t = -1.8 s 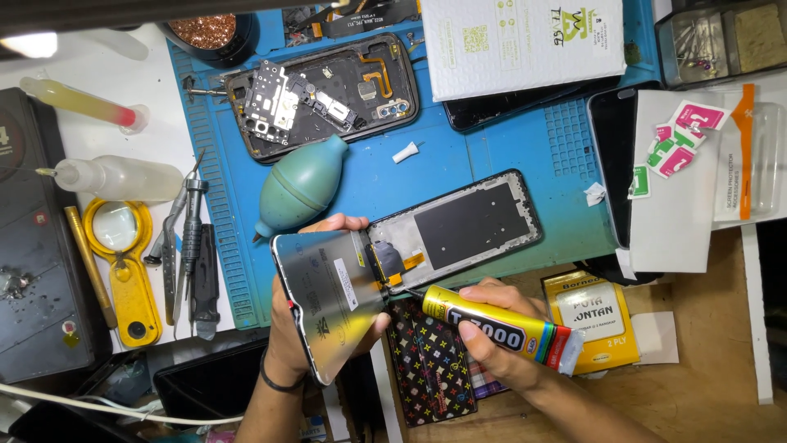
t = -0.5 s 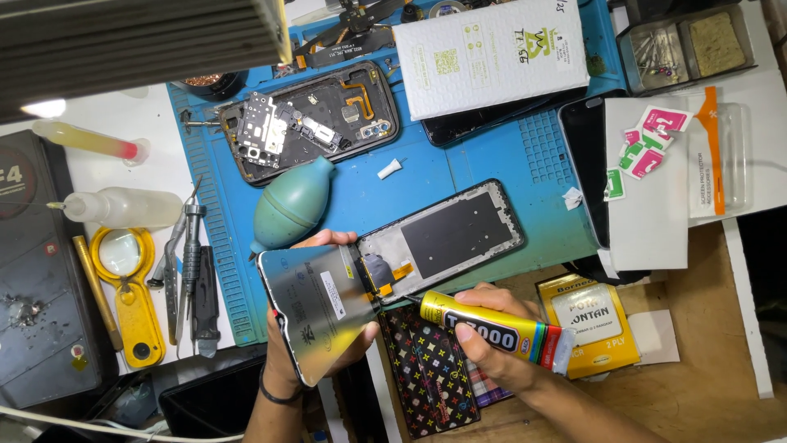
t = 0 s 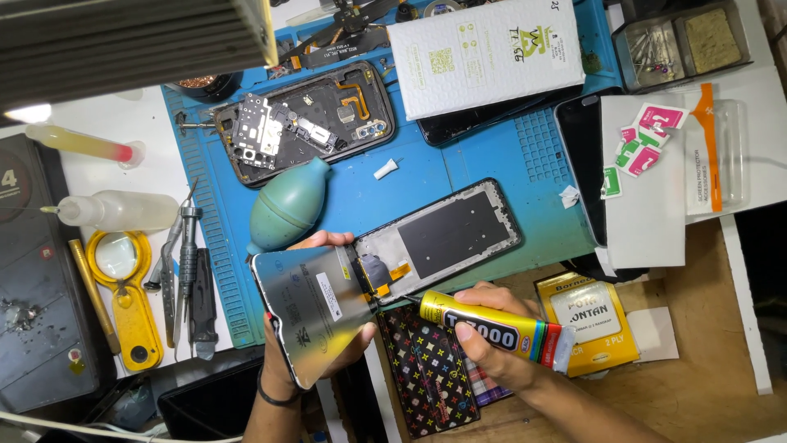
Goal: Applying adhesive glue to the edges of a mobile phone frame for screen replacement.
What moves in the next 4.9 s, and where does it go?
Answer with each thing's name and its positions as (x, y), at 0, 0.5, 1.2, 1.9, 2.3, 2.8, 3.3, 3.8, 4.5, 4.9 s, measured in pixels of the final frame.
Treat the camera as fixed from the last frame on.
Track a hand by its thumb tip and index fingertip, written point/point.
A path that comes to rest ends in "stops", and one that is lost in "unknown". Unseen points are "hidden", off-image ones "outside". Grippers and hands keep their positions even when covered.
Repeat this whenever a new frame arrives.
yellow T-7000 glue tube: (494, 331) (498, 330) (505, 327) (512, 325) (514, 326) (523, 326) (517, 326) (519, 325) stops
right hand: (462, 329)/(458, 301) (465, 328)/(462, 299) (471, 326)/(467, 296) (477, 324)/(474, 293) (478, 323)/(476, 293) (487, 326)/(484, 295) (482, 324)/(480, 293) (484, 323)/(482, 292) (488, 321)/(485, 291) (489, 320)/(488, 290)

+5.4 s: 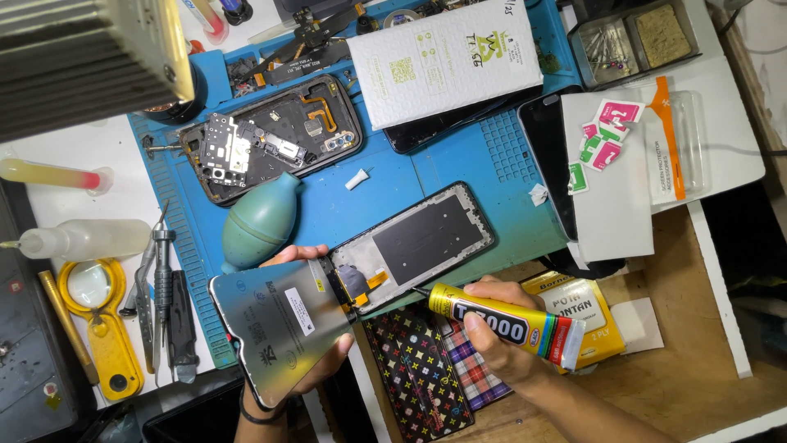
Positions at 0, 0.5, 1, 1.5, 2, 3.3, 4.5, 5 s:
yellow T-7000 glue tube: (505, 322) (508, 322) (512, 321) (515, 319) (519, 320) (525, 316) (533, 314) (537, 311)
right hand: (472, 321)/(468, 292) (474, 319)/(473, 290) (477, 317)/(475, 288) (481, 316)/(479, 288) (483, 314)/(482, 287) (490, 311)/(488, 283) (498, 306)/(496, 281) (501, 304)/(500, 277)

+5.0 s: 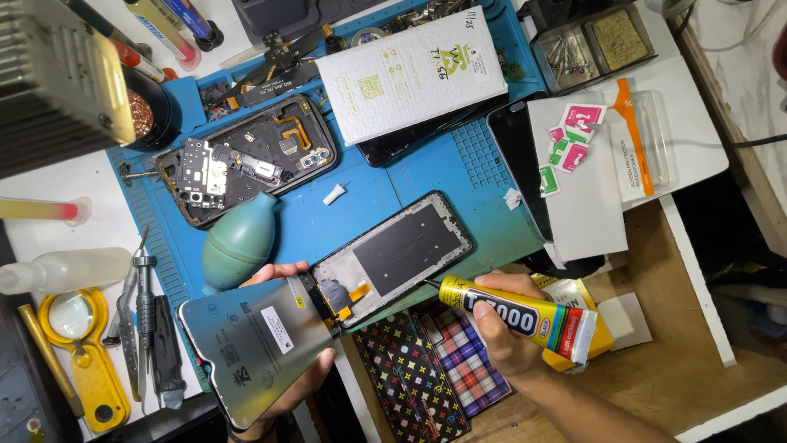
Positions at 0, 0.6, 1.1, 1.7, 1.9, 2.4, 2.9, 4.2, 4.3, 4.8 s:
yellow T-7000 glue tube: (518, 314) (520, 313) (523, 312) (527, 309) (527, 308) (530, 307) (534, 306) (538, 304) stops
right hand: (482, 309)/(481, 282) (486, 306)/(484, 281) (488, 305)/(487, 279) (491, 304)/(490, 280) (492, 303)/(491, 278) (495, 301)/(494, 277) (498, 300)/(498, 276) (503, 296)/(503, 272) (505, 295)/(504, 272) (508, 292)/(510, 270)

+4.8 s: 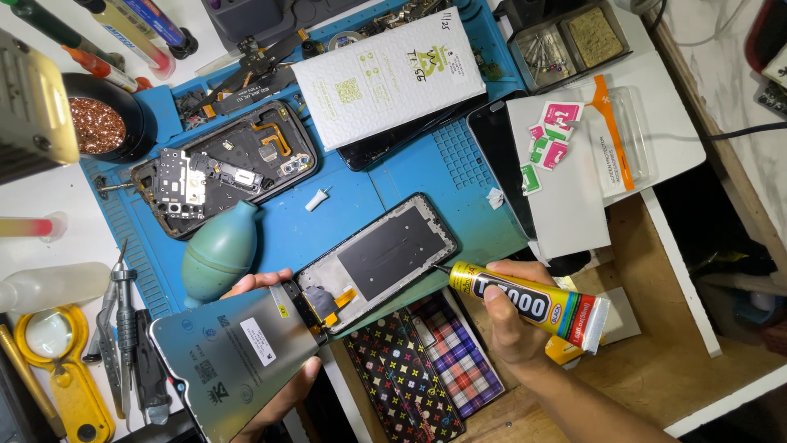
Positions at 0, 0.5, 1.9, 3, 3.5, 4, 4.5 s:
yellow T-7000 glue tube: (529, 300) (530, 300) (537, 295) (544, 292) (545, 291) (549, 288) (553, 285)
right hand: (494, 292)/(495, 270) (495, 292)/(495, 269) (503, 286)/(502, 264) (511, 281)/(510, 262) (510, 281)/(509, 262) (515, 277)/(516, 259) (517, 274)/(518, 256)

